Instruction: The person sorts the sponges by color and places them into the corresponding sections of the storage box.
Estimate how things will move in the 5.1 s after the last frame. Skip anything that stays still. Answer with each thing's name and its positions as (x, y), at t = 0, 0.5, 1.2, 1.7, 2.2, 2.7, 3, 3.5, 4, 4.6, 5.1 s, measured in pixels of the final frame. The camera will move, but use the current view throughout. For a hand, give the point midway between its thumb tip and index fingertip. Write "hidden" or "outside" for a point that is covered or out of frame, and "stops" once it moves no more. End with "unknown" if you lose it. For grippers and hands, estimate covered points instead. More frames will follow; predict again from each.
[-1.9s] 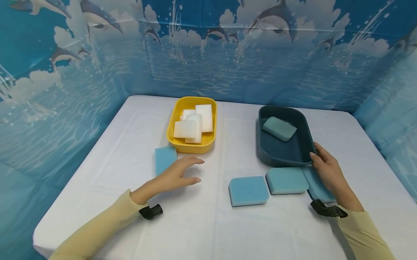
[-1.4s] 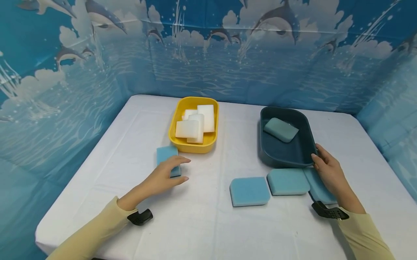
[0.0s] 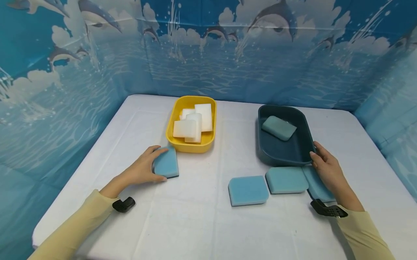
blue sponge: (166, 162) (172, 169) (192, 167) (197, 165) (204, 162) (214, 158) (219, 156) (231, 150) (248, 144) (261, 135) (268, 133)
left hand: (174, 163) (181, 171) (198, 170) (204, 168) (211, 165) (220, 161) (226, 159) (237, 153) (255, 147) (268, 139) (275, 136)

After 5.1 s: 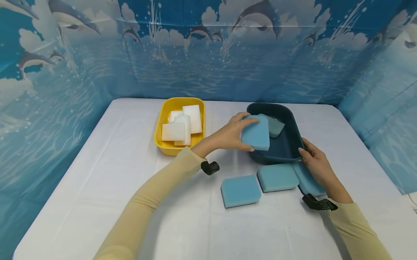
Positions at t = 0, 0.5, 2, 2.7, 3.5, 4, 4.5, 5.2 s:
blue sponge: (255, 133) (260, 131) (270, 129) (266, 131) stops
left hand: (263, 134) (267, 133) (277, 131) (276, 124) (272, 127) (267, 129) (257, 139) (253, 157)

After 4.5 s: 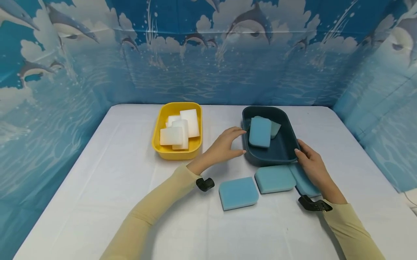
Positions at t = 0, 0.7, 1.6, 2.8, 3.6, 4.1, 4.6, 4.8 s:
blue sponge: (238, 194) (238, 194) (238, 194) (240, 193) (244, 185) (247, 179) (249, 172) (250, 168)
left hand: (252, 141) (248, 158) (247, 183) (246, 193) (250, 185) (252, 180) (254, 172) (255, 169)

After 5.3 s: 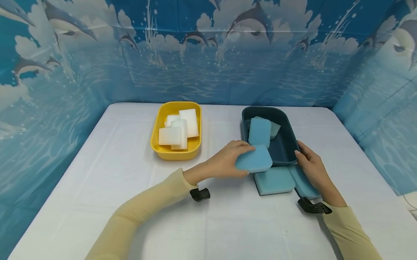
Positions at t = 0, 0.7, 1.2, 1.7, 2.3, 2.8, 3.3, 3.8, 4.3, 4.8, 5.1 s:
blue sponge: (253, 160) (266, 147) (268, 141) (268, 137) (269, 135) (270, 137) (267, 138) stops
left hand: (258, 160) (271, 148) (273, 142) (274, 138) (273, 135) (277, 138) (262, 135) (248, 140) (246, 142) (251, 143) (252, 143)

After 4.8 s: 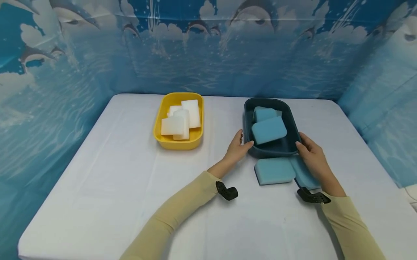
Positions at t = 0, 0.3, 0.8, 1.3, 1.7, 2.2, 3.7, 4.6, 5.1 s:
blue sponge: (304, 173) (304, 173) (304, 173) (304, 173) (307, 172) (314, 171) (287, 134) (279, 132) (281, 133)
right hand: (306, 136) (308, 136) (321, 157) (318, 176) (320, 179) (330, 176) (301, 139) (292, 129) (302, 134)

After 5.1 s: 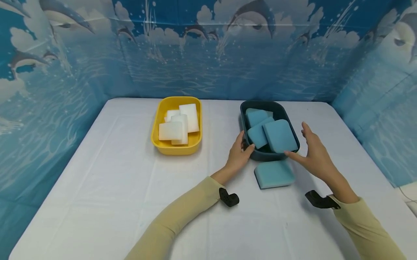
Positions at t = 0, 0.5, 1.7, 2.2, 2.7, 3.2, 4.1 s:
blue-green sponge: (274, 174) (274, 174) (274, 175) (272, 176) (273, 177) (281, 174) (275, 132)
right hand: (301, 137) (308, 152) (284, 178) (280, 178) (283, 181) (291, 178) (287, 137)

